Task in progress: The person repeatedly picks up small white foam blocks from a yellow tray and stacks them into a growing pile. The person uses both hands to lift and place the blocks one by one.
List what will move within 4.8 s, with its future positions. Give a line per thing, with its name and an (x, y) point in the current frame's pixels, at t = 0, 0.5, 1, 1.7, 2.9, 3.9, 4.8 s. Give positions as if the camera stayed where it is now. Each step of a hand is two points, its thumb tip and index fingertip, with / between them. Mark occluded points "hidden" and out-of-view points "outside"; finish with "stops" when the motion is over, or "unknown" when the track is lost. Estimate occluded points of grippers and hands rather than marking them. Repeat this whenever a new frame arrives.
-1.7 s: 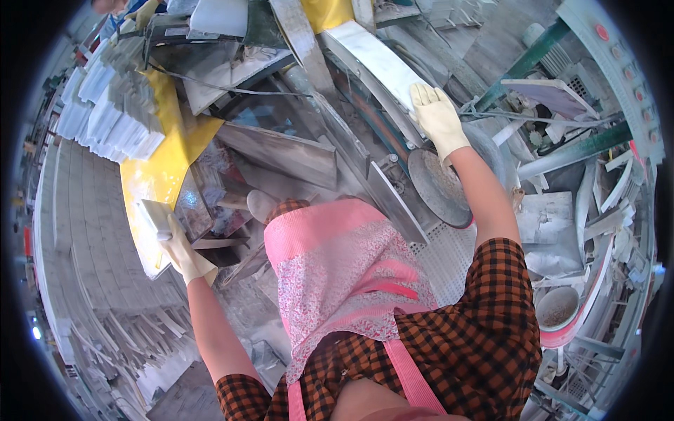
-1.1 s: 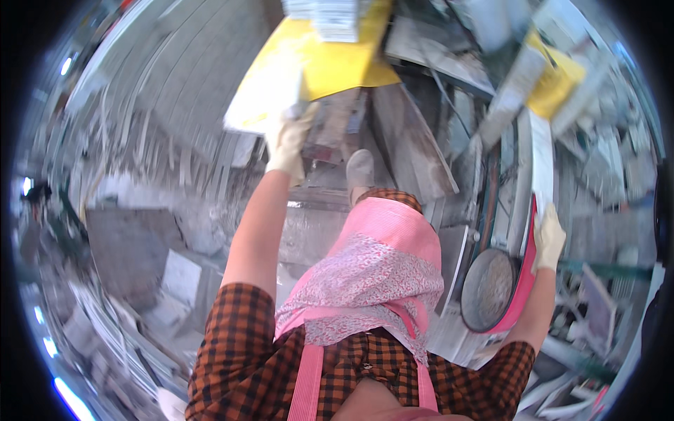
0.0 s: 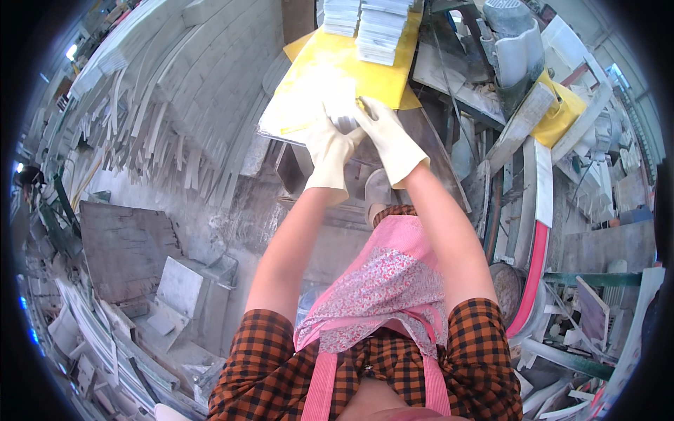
stack of white tiles: (337, 107) (334, 98) (319, 101) (313, 109) (340, 111) (347, 110) (334, 101)
white square tiles: (543, 205) (543, 205) (543, 218) (543, 194) (379, 99) hidden hidden
left hand: (367, 131)/(318, 103) (352, 119)/(332, 119) (330, 115)/(308, 105) (323, 119)/(299, 105) (362, 151)/(322, 104) (369, 127)/(313, 109) (352, 116)/(312, 110)
right hand: (349, 109)/(352, 98) (523, 205)/(524, 199) (532, 234)/(544, 220) (535, 200)/(545, 188) (362, 96)/(369, 102) (338, 82)/(337, 82) (463, 159)/(465, 156)

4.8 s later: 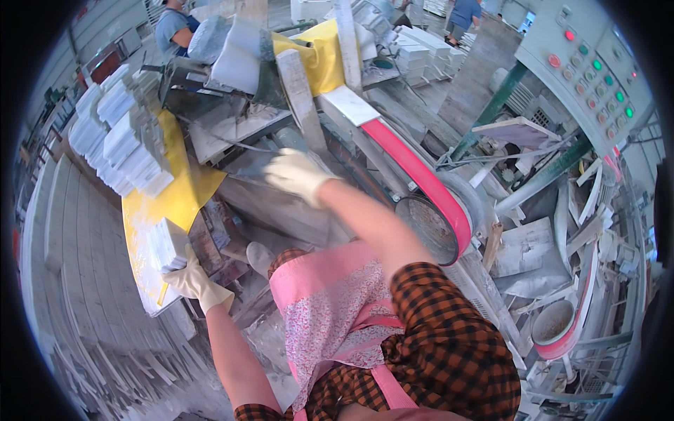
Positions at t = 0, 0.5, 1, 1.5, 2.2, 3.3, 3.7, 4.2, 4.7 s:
stack of white tiles: (168, 245) (162, 253) (168, 244) (165, 245) (167, 248) (163, 257) (134, 250) (114, 118) (112, 123)
left hand: (187, 243)/(165, 264) (186, 248)/(164, 266) (192, 247)/(174, 272) (185, 248)/(161, 272) (176, 249)/(154, 253) (160, 249)/(166, 256) (119, 251)/(135, 248) (100, 110)/(113, 125) (106, 124)/(105, 152)
right hand: (276, 183)/(277, 179) (383, 182)/(378, 167) (386, 182)/(390, 185) (380, 186)/(384, 185) (376, 190)/(377, 193) (383, 192)/(385, 194) (323, 171)/(321, 170) (138, 78)/(143, 88) (118, 112)/(116, 109)

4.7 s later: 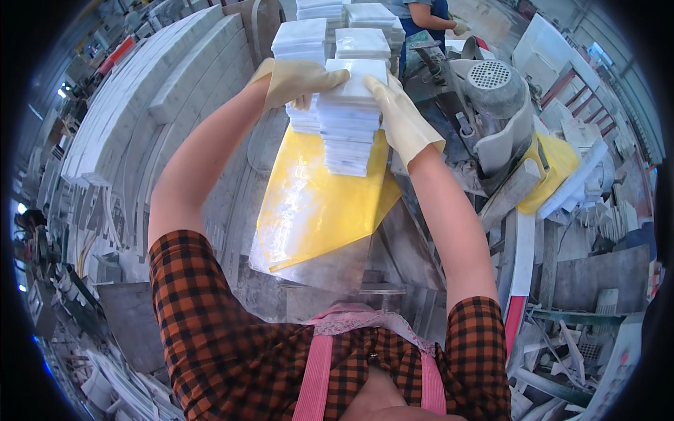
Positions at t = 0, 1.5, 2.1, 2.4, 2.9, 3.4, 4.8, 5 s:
small stack of white tiles: hidden (516, 289) (520, 265) (520, 253) (475, 233) (301, 238) (280, 228) (283, 228)
left hand: (345, 79)/(319, 98) (375, 236)/(376, 227) (376, 245)/(374, 241) (374, 244)/(372, 240) (377, 235)/(380, 230) (307, 221)/(303, 226) (284, 216)/(279, 209) (288, 214)/(280, 208)
right hand: (374, 87)/(367, 71) (503, 312)/(515, 289) (510, 278)/(523, 262) (513, 267)/(518, 250) (481, 235)/(482, 219) (294, 252)/(293, 235) (509, 263)/(519, 248) (507, 310)/(518, 284)

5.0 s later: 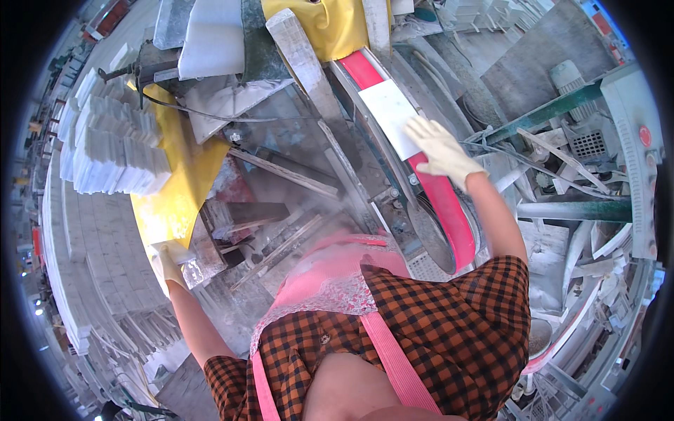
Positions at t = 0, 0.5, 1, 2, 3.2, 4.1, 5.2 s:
small stack of white tiles: (172, 254) (173, 253) (173, 254) (167, 242) (169, 245) (168, 241) (157, 241)
white square tiles: (394, 119) (388, 105) (387, 101) (175, 219) hidden hidden hidden
white square tile: hidden hidden hidden hidden (355, 67) (393, 115) (170, 222)
left hand: (161, 244)/(162, 242) (165, 245)/(163, 242) (165, 242)/(166, 241) (160, 228)/(174, 230) (164, 239)/(154, 241) (161, 235)/(157, 235) (158, 222)/(167, 227)
right hand: (419, 162)/(405, 126) (398, 126)/(400, 102) (388, 117)/(380, 88) (166, 235)/(168, 216) (338, 74)/(370, 55) (406, 145)/(406, 115) (174, 232)/(174, 215)

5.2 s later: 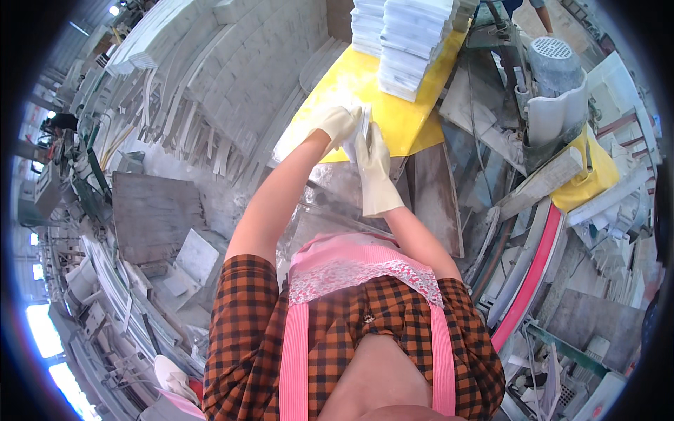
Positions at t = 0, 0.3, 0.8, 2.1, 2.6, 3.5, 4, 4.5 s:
small stack of white tiles: (345, 118) (353, 124) (338, 135) outside outside outside stops
left hand: (367, 111)/(354, 118) (377, 134)/(355, 131) (331, 124)/(332, 131) outside outside (346, 31)/(361, 39) (308, 99)/(322, 99) (377, 113)/(387, 113)
right hand: (361, 132)/(371, 120) (356, 138)/(360, 126) (365, 166)/(373, 142) (359, 172)/(367, 151) (358, 172)/(367, 149) (361, 167)/(367, 147) (395, 172)/(401, 153) (433, 220)/(435, 211)

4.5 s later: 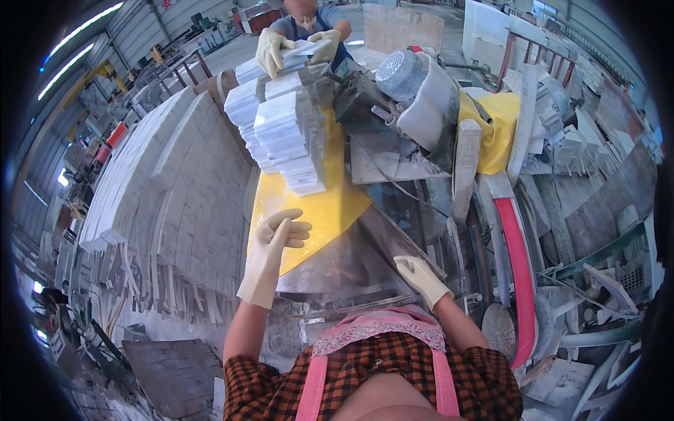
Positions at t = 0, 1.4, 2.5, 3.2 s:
white square tile: (498, 186) (498, 186) (505, 229) (525, 245)
left hand: (287, 218)/(297, 213) (327, 250)/(314, 234) (325, 253)/(313, 237) (340, 251)/(324, 235)
right hand: (397, 267)/(395, 259) (491, 265)/(501, 245) (498, 231)/(511, 214) (518, 235)/(527, 231)

